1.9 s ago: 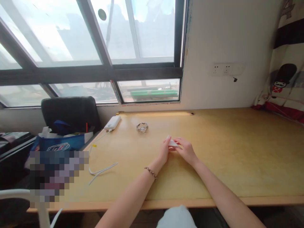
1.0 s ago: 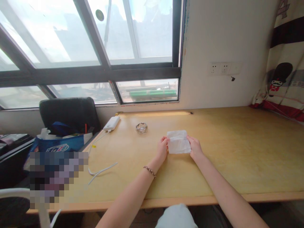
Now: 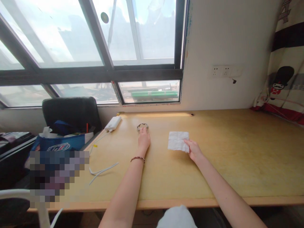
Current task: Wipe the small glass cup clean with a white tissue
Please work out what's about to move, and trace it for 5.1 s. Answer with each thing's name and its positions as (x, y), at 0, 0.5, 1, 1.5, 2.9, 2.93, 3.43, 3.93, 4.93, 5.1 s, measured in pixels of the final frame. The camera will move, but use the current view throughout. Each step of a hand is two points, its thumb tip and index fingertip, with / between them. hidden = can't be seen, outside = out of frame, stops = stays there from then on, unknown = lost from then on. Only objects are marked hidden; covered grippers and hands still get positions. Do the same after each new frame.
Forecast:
small glass cup: (143, 127) (158, 130) (176, 135) (180, 142) (175, 137) (175, 138) (175, 143) (176, 139) stops
white tissue: (178, 141) (182, 140) (182, 136) (185, 141) (180, 145) (180, 145) (180, 145) (178, 146) (181, 143) (182, 143)
left hand: (148, 134)/(147, 127) (160, 137)/(161, 133) (178, 147)/(181, 145) (181, 151)/(180, 135) (173, 138)/(177, 138) (173, 138)/(177, 139) (172, 138)/(178, 143) (170, 136)/(176, 138) (180, 145)/(181, 142) (176, 140)/(179, 140)
right hand: (183, 141)/(183, 140) (187, 137)/(186, 136) (180, 141)/(180, 140) (181, 140)/(180, 147) (179, 141)/(179, 150) (180, 141)/(179, 150) (179, 143)/(179, 149) (176, 144)/(174, 151) unknown

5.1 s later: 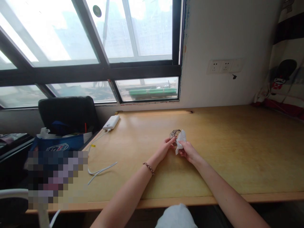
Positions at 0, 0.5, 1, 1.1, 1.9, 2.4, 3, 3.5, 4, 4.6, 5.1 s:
white tissue: (181, 141) (180, 144) (179, 143) (179, 143) (183, 141) (183, 142) (183, 140) (194, 131) (176, 137) (174, 140) (180, 138)
left hand: (174, 139)/(178, 138) (170, 136)/(177, 142) (174, 139)/(176, 142) (173, 140)/(174, 146) (181, 146)/(180, 138) (182, 148)/(177, 143) (178, 142)/(178, 139) (172, 138)/(174, 140) (171, 138)/(171, 137) (171, 138)/(173, 141) (174, 139)/(172, 139)
right hand: (178, 141)/(177, 144) (180, 140)/(180, 144) (178, 142)/(180, 148) (179, 142)/(181, 147) (183, 138)/(182, 141) (183, 138)/(184, 143) (182, 140)/(183, 143) (197, 136)/(196, 127) (175, 148)/(173, 140) (172, 145)/(172, 144) (173, 144)/(172, 145)

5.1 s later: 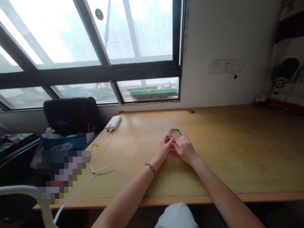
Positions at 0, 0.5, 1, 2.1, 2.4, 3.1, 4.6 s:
small glass cup: (174, 135) (178, 133) (180, 132) (180, 138) (184, 144) (180, 136) (185, 142)
white tissue: (180, 138) (177, 143) (174, 138) (174, 141) (177, 144) (180, 142) (178, 144)
left hand: (174, 139)/(173, 138) (177, 140)/(173, 130) (178, 141)/(178, 140) (172, 138)/(173, 141) (175, 139)/(177, 145) (178, 141)/(179, 138) (175, 138)/(177, 142)
right hand: (174, 144)/(172, 144) (184, 135)/(181, 132) (188, 133)/(184, 129) (188, 134)/(180, 133) (186, 136)/(185, 141) (186, 133)/(179, 133) (187, 135)/(189, 139)

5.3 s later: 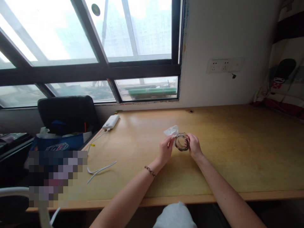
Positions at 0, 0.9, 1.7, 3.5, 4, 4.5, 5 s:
small glass cup: (182, 142) (180, 136) hidden (179, 138) (175, 134) (172, 141) (175, 137)
white tissue: (171, 132) (177, 141) (180, 135) (168, 131) (174, 139) (172, 140) (165, 130)
left hand: (176, 140)/(177, 139) (174, 137)/(180, 139) (182, 147)/(187, 138) (170, 134)/(176, 131) (169, 135)/(175, 134) (169, 133)/(172, 136) (167, 135)/(171, 132)
right hand: (187, 135)/(188, 140) (187, 132)/(185, 132) unknown

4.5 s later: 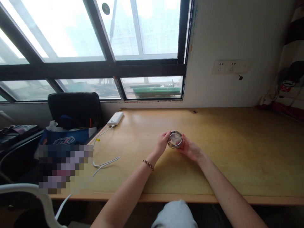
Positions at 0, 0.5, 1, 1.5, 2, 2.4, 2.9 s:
small glass cup: (175, 140) (178, 136) (187, 133) (181, 136) (174, 135) (180, 133) (189, 131)
white tissue: (175, 139) (169, 129) (174, 131) (175, 129) (175, 137) (177, 137) (176, 131)
left hand: (172, 132)/(175, 135) (170, 134)/(175, 131) (184, 145)/(181, 133) (181, 141)/(178, 130) (172, 135)/(176, 133) (173, 134)/(177, 131) (185, 147)/(185, 133)
right hand: (182, 136)/(176, 139) (183, 137)/(180, 137) (189, 134)/(188, 133) (187, 136)/(182, 134) (187, 133)/(179, 138) (184, 136)/(180, 136) (189, 133)/(190, 134)

